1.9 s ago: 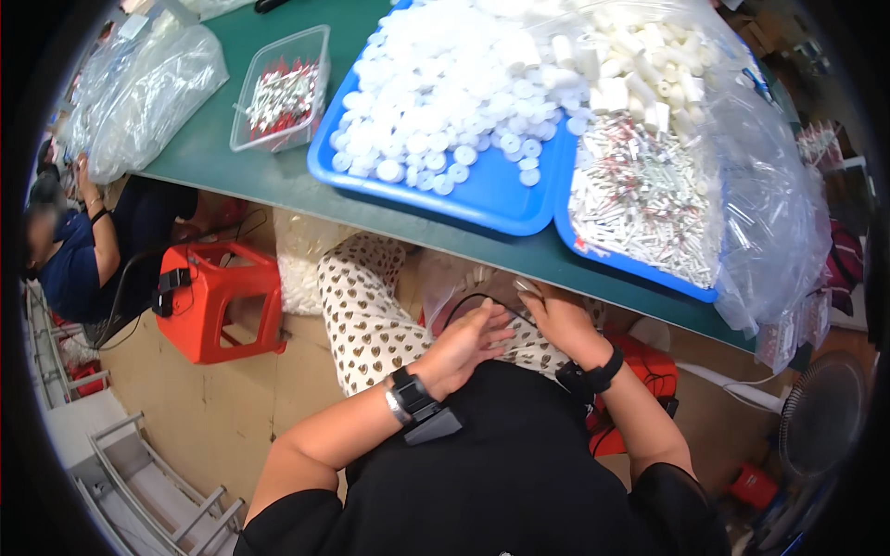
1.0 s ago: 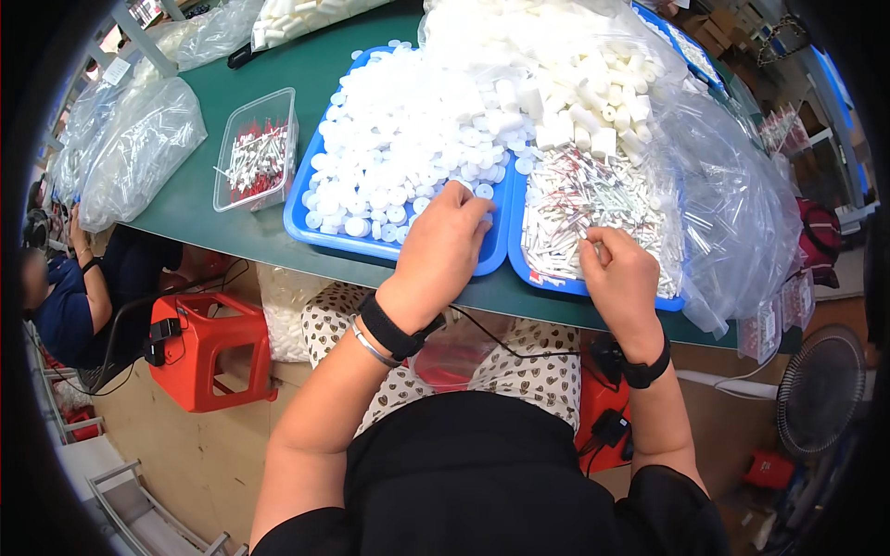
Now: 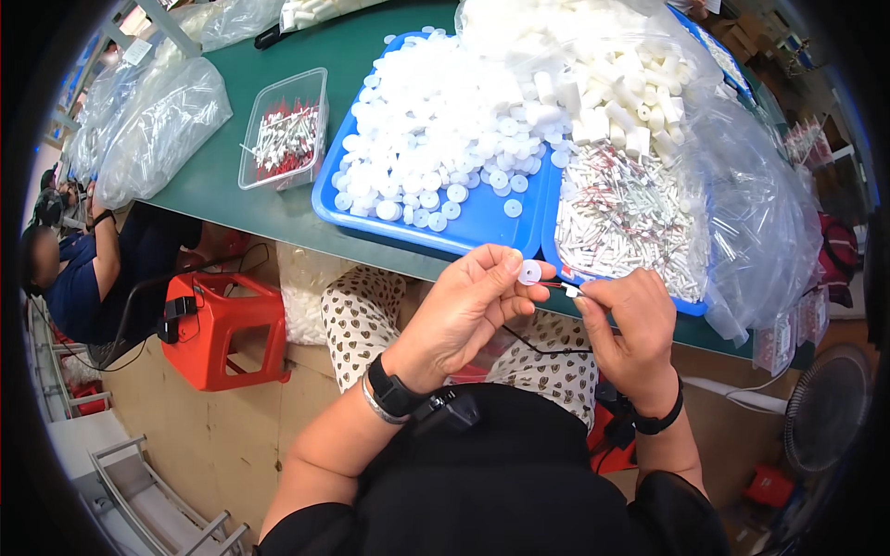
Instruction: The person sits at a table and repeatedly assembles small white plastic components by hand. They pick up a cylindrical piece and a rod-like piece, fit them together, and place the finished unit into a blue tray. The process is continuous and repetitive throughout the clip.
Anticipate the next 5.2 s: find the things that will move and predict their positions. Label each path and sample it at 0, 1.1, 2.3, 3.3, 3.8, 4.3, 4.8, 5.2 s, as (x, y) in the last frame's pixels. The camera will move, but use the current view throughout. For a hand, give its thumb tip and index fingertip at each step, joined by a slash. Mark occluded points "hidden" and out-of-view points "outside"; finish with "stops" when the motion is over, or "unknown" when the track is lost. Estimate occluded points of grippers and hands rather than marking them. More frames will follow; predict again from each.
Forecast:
translucent white plastic disc: (528, 272) (532, 292) (527, 291) (545, 279) (540, 286) (556, 274) hidden hidden
thin white rod with wire tip: (567, 289) (549, 304) (547, 307) (556, 290) (559, 304) (575, 296) (571, 364) (547, 366)
white plastic cylinder: hidden hidden hidden hidden hidden (673, 173) (579, 331) (557, 343)
left hand: (510, 249)/(522, 258) (521, 282)/(535, 272) (511, 283)/(529, 272) (539, 284)/(552, 250) (523, 275)/(549, 269) (541, 269)/(569, 256) (559, 337)/(574, 326) (536, 342)/(549, 335)
right hand: (583, 299)/(592, 293) (568, 313)/(573, 305) (591, 243)/(589, 240) (566, 290)/(552, 299) (645, 141)/(651, 132) (665, 189)/(662, 174) (577, 342)/(574, 322) (566, 343)/(562, 334)

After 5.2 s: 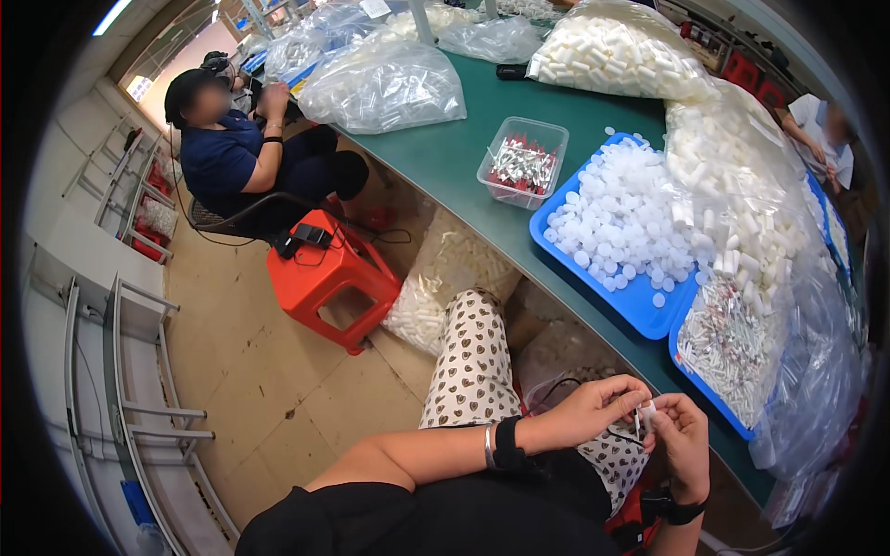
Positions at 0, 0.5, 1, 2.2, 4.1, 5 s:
white plastic cylinder: (648, 411) (634, 408) (637, 399) (639, 367) (613, 390) (588, 402)
left hand: (642, 397)/(648, 400) (640, 381)/(650, 387) (641, 394)/(650, 380) (641, 354)/(644, 360) (611, 362)/(639, 370) (595, 375)/(615, 390)
right hand: (655, 413)/(653, 406) (644, 409)/(647, 401) (712, 396)/(716, 387) (660, 397)/(670, 373) (608, 394)/(620, 380) (598, 394)/(583, 401)

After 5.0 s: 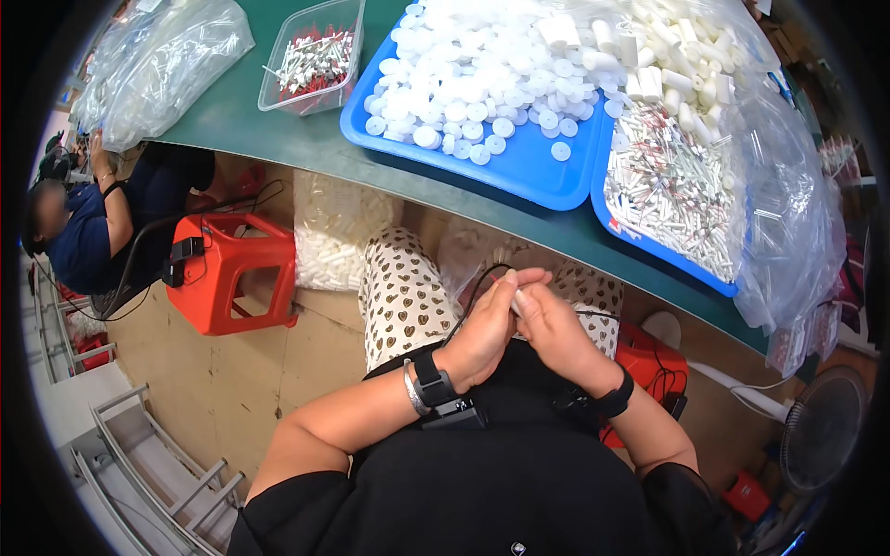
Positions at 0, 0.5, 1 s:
left hand: (510, 270)/(545, 274) (516, 278)/(531, 288) (559, 176)/(568, 157)
right hand: (524, 293)/(511, 303) (546, 293)/(558, 273) (663, 204)/(657, 192)

